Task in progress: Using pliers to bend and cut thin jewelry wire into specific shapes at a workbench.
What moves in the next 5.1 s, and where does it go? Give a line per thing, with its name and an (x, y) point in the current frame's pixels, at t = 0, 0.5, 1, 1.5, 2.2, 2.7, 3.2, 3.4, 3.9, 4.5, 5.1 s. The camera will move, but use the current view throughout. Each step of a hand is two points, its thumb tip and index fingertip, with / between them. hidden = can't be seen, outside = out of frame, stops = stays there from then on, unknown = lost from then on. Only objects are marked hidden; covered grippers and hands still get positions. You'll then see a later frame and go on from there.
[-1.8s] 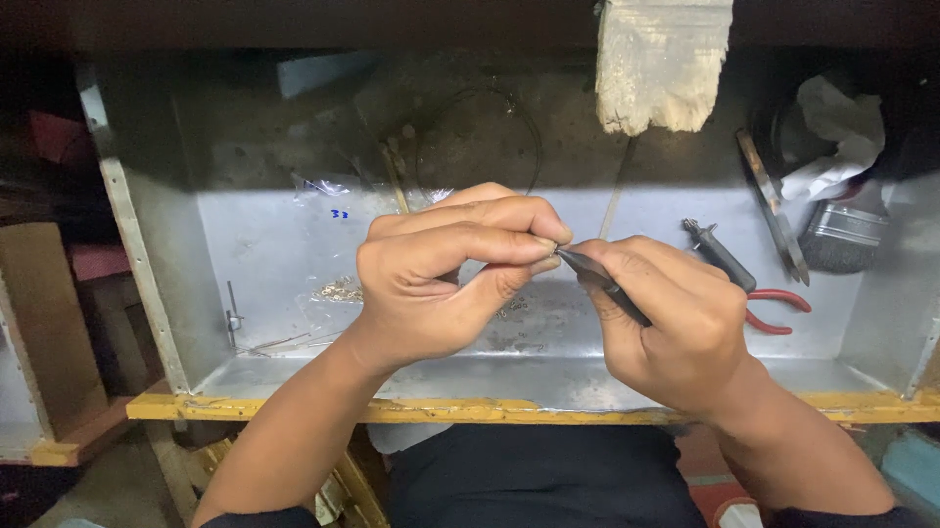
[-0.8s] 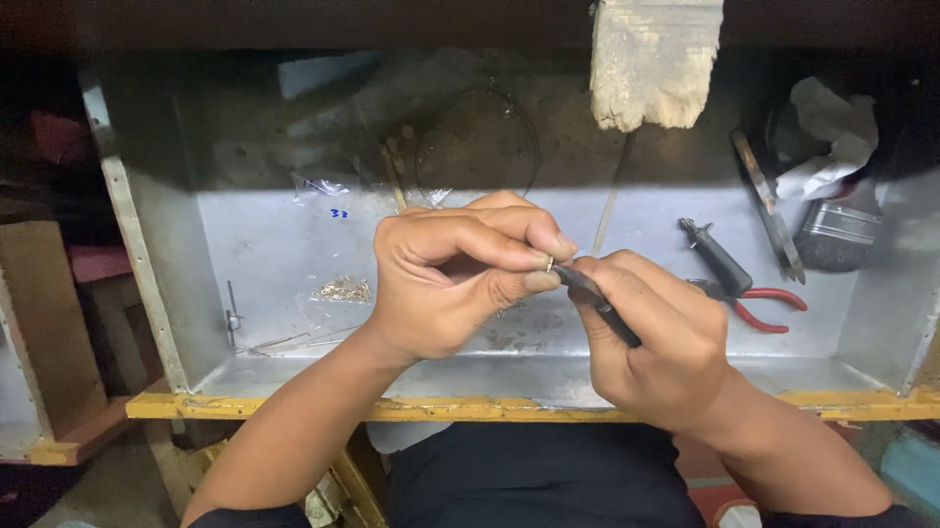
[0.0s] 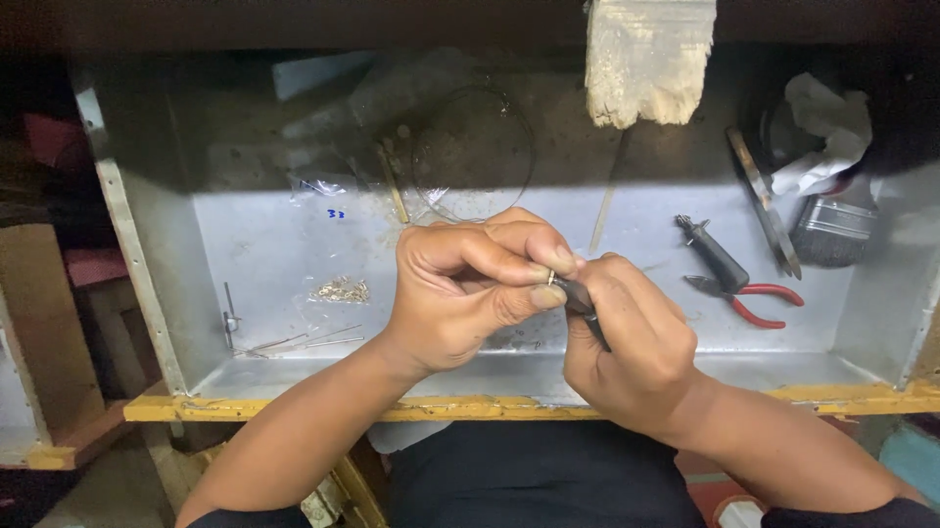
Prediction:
pointed pliers with black and red handles: (583, 302) (583, 286) (585, 286) (589, 285) (587, 297) (587, 304) (587, 293) (588, 293) (591, 304) (583, 303) (560, 323)
small gold link piece: (551, 276) (544, 259) (546, 259) (547, 257) (548, 264) (549, 275) (547, 267) (547, 267) (547, 270) (537, 276) (529, 286)
left hand: (549, 300)/(536, 286) (543, 281)/(534, 265) (545, 278)/(534, 262) (541, 274)/(535, 260) (548, 286)/(535, 272) (551, 301)/(534, 290) (549, 293)/(532, 279) (551, 295)/(534, 277) (547, 296)/(526, 266) (532, 268)/(543, 263) (521, 267)/(533, 273)
right hand: (576, 282)/(572, 284) (567, 266)/(563, 262) (568, 270)/(562, 255) (572, 269)/(568, 260) (571, 283)/(566, 272) (574, 294)/(571, 294) (571, 277)/(567, 282) (569, 279)/(567, 284) (564, 302)/(561, 294) (563, 306)/(552, 288) (542, 354)/(510, 332)

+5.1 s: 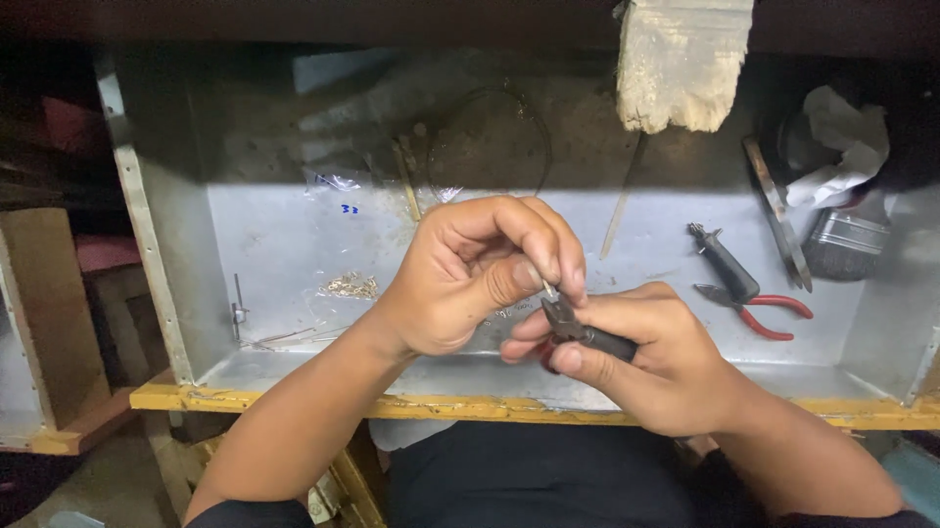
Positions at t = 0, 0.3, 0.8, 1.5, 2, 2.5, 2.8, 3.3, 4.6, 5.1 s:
pointed pliers with black and red handles: (573, 327) (571, 329) (571, 324) (568, 333) (625, 307) (651, 257) (628, 261) (576, 322) (651, 276) (593, 322)
small gold link piece: (548, 289) (550, 294) (551, 287) (546, 299) (555, 266) (596, 275) (587, 284) (549, 274) (593, 293) (556, 278)
left hand: (541, 270)/(551, 276) (545, 275)/(555, 279) (546, 268)/(556, 275) (546, 277)/(551, 286) (542, 254)/(546, 259) (584, 267)/(590, 268) (575, 268)/(584, 272) (536, 252)/(546, 258) (586, 280)/(594, 278) (547, 258)/(559, 267)
right hand: (555, 357)/(522, 334) (558, 361)/(522, 352) (553, 349)/(531, 349) (548, 352)/(547, 368) (590, 325)/(563, 306) (602, 278)/(601, 283) (605, 302)/(589, 310) (565, 360)/(525, 344) (602, 297)/(600, 303) (582, 358)/(540, 349)

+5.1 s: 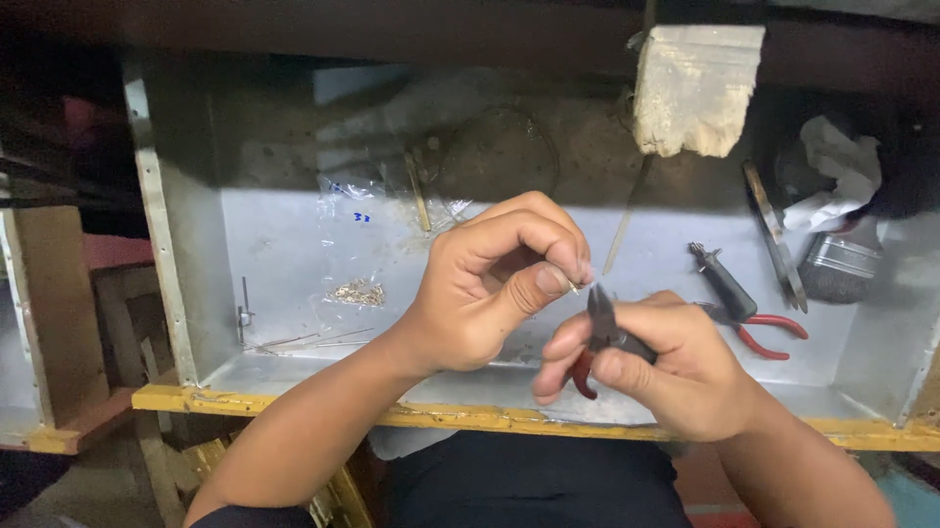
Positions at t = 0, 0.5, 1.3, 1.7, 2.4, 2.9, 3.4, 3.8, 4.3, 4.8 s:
pointed pliers with black and red handles: (605, 331) (584, 346) (583, 347) (577, 343) stops
small gold link piece: (573, 287) (562, 305) (561, 312) (556, 308) (553, 299) (560, 301) (560, 306) stops
left hand: (566, 268)/(575, 277) (556, 281)/(572, 298) (552, 292)/(569, 306) (549, 287)/(561, 304) (545, 278)/(556, 291) (551, 280)/(560, 291) (552, 281)/(560, 295) stops
right hand: (595, 366)/(552, 357) (576, 380)/(534, 378) (573, 377)/(546, 384) (566, 368)/(547, 379) (557, 366)/(531, 368) (564, 367)/(528, 366) (559, 362)/(529, 358) (563, 361)/(547, 369) (560, 365)/(527, 363) (561, 363)/(543, 371)

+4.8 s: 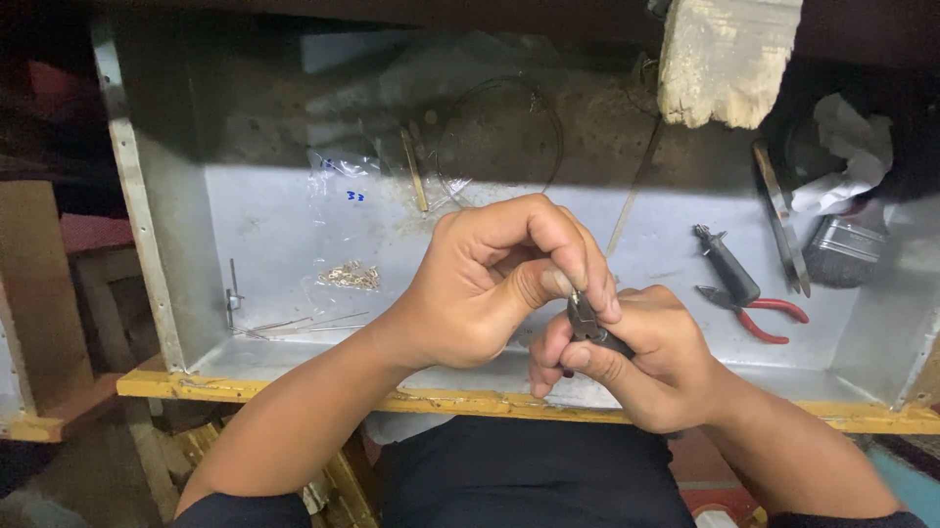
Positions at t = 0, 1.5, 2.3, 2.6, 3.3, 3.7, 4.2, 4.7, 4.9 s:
pointed pliers with black and red handles: (586, 326) (636, 297) (684, 246) (689, 252) (717, 219) (713, 217) (711, 211) (671, 231) (649, 241)
small gold link piece: (574, 296) (569, 242) (613, 269) (614, 274) hidden hidden hidden hidden hidden
left hand: (572, 270)/(577, 285) (555, 231)/(554, 248) (596, 258)/(595, 272) (588, 246)/(589, 253) (494, 266)/(510, 274) (494, 268)/(508, 292) (509, 269)/(520, 303) (562, 262)/(563, 255) (574, 209)/(566, 219)
right hand: (572, 349)/(551, 358) (616, 323)/(569, 324) (620, 265)/(616, 275) (625, 268)/(619, 284) (661, 226)/(661, 243) (657, 221)/(658, 236) (656, 216)/(656, 230) (631, 239)/(626, 241) (633, 245)/(614, 215)

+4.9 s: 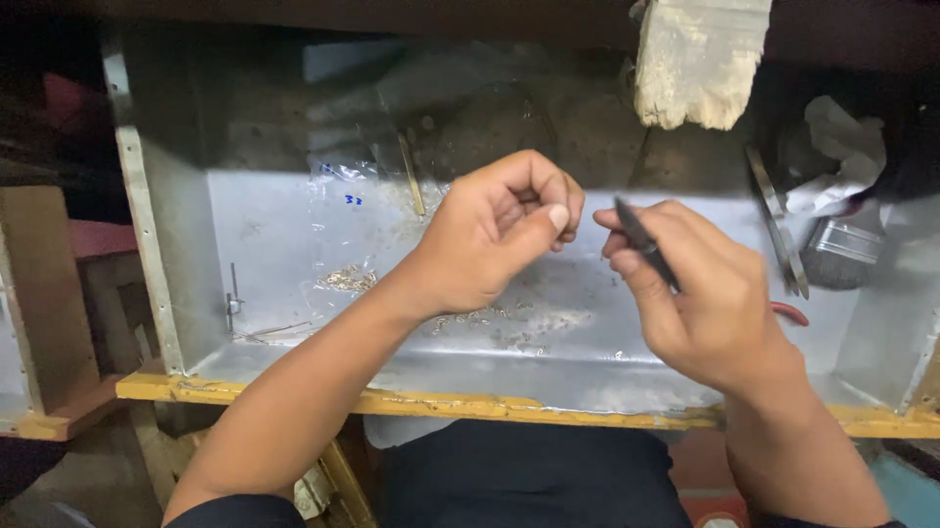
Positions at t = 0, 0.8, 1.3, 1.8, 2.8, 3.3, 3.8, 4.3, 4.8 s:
pointed pliers with black and red handles: (640, 242) (618, 233) (612, 229) (612, 272) (623, 264) (670, 241) (646, 239) (649, 255) (642, 260)
tiny wire ring: hidden (580, 204) (573, 198) (576, 233) (591, 229) (661, 181) (629, 183) (630, 207) hidden
left hand: (565, 211)/(557, 221) (575, 217)/(572, 213) (571, 211)/(569, 214) (578, 245)/(585, 227) (579, 237)/(590, 215) (519, 289)/(497, 308) (505, 288)/(511, 304) (580, 235)/(582, 236) (592, 253)/(593, 251)
right hand: (625, 246)/(606, 217) (648, 222)/(615, 206) (652, 222)/(615, 206) (589, 280)/(585, 269) (598, 263)/(594, 246) (641, 236)/(628, 225) (621, 237)/(608, 226) (603, 250)/(612, 244) (606, 256)/(599, 259)

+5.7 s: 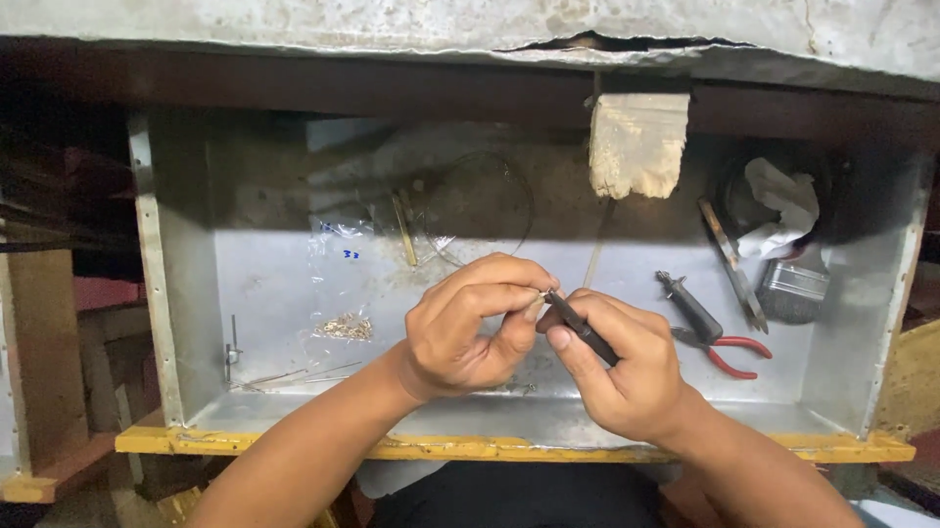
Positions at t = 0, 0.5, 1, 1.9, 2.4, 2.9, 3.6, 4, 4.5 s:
left hand: (533, 322)/(527, 300) (528, 316)/(522, 307) (525, 320)/(520, 308) (537, 299)/(521, 301) (552, 300)/(545, 300) (550, 299)/(542, 284) (553, 313)/(535, 304) (555, 314)/(546, 296) (552, 316)/(546, 294)
right hand: (558, 330)/(555, 336) (555, 340)/(555, 346) (557, 347)/(555, 350) (565, 334)/(554, 331) (568, 331)/(557, 322) (568, 329)/(560, 325) (567, 329)/(562, 326) (563, 332)/(557, 328) (566, 348)/(547, 352)

